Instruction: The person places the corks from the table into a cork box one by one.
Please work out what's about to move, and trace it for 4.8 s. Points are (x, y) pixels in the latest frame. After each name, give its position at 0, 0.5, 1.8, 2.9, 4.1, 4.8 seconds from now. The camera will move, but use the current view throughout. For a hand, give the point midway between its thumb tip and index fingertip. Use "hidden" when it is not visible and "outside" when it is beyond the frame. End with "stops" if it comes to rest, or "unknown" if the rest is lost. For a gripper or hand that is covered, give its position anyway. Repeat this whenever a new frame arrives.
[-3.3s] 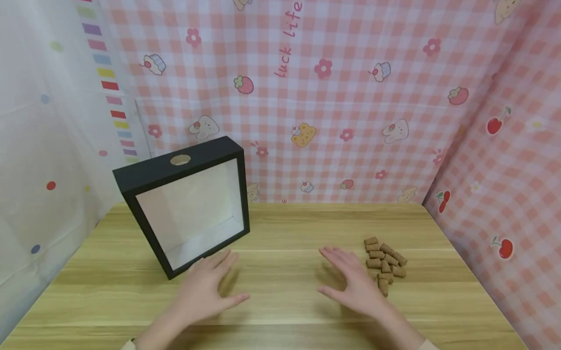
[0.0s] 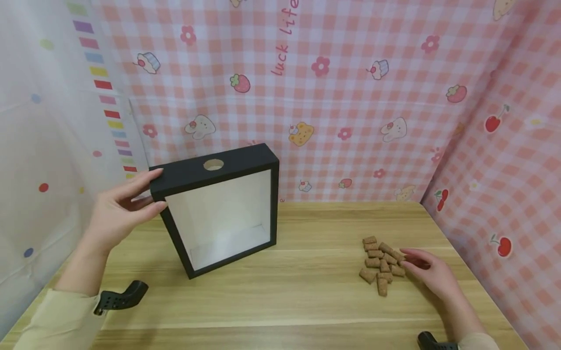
black cork box with clear front: (218, 210) (233, 212) (276, 223) stops
brown cork: (398, 257) (398, 256) (408, 251) (348, 165) (272, 180) (261, 254)
left hand: (166, 188) (182, 188) (221, 191) stops
right hand: (393, 252) (394, 251) (405, 246) (349, 163) (269, 178) (300, 169)

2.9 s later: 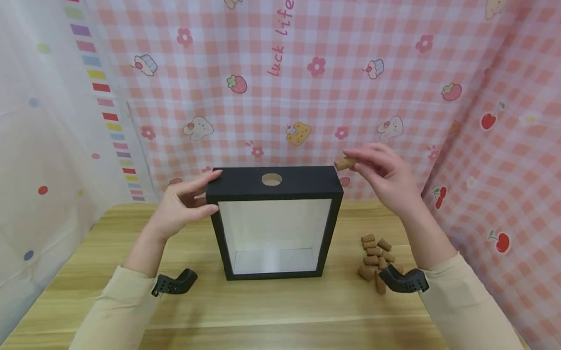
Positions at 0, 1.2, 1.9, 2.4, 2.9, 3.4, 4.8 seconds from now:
brown cork: (345, 163) (270, 179) (259, 253) stops
right hand: (346, 161) (266, 177) (296, 168) (349, 180) (382, 209) (386, 238) (392, 262)

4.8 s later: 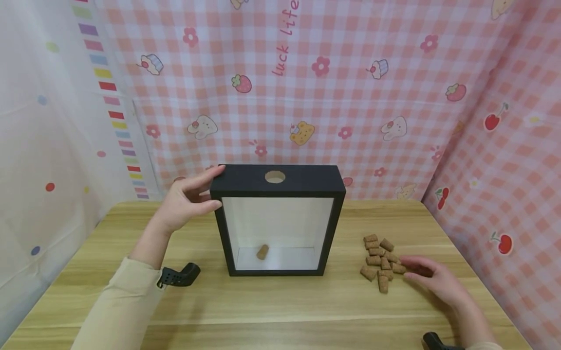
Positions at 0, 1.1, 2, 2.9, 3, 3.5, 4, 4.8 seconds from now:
brown cork: (399, 268) (406, 255) (376, 204) (325, 172) (317, 172) (285, 173) (277, 173) (248, 251)
right hand: (395, 262) (402, 250) (378, 205) (330, 173) (322, 173) (288, 172) (277, 169) (297, 166)

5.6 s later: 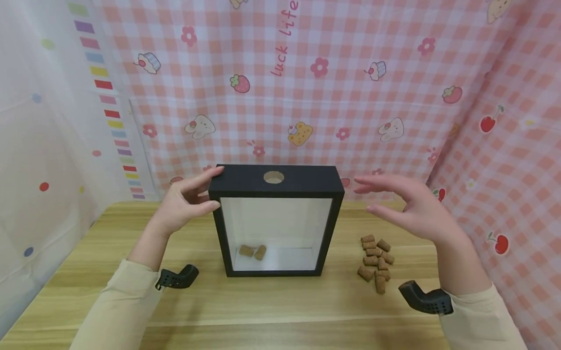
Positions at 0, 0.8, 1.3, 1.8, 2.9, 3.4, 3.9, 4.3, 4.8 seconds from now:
brown cork: (384, 245) (384, 245) (384, 245) (384, 245) (388, 246) (403, 243) (401, 227) (385, 209) (371, 179)
right hand: (356, 195) (380, 216) (379, 229) (379, 237) (382, 240) (396, 238) (395, 223) (380, 206) (366, 181)

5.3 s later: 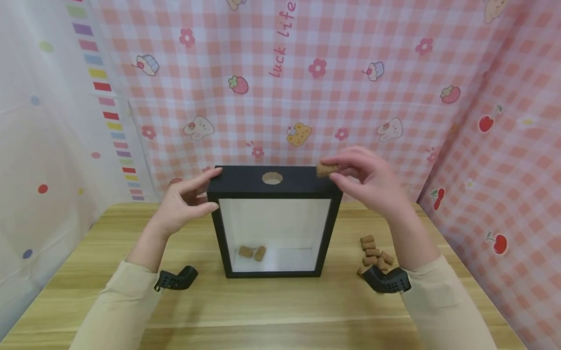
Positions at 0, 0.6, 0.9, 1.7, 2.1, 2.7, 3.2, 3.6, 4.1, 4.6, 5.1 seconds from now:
brown cork: (326, 169) (284, 170) (277, 172) (266, 264) stops
right hand: (324, 171) (285, 171) (278, 171) (277, 171) (304, 171) (354, 189) (377, 213) (382, 228) (385, 241) (384, 249) (382, 250)

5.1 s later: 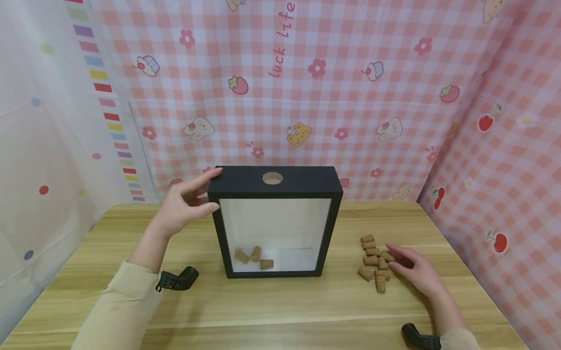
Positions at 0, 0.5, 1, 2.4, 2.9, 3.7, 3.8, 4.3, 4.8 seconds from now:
brown cork: (387, 257) (389, 256) (399, 245) (355, 174) (320, 170) (276, 175) (275, 174) (271, 177) (271, 245)
right hand: (382, 250) (383, 250) (393, 240) (354, 175) (321, 171) (278, 171) (277, 171) (270, 173) (283, 173)

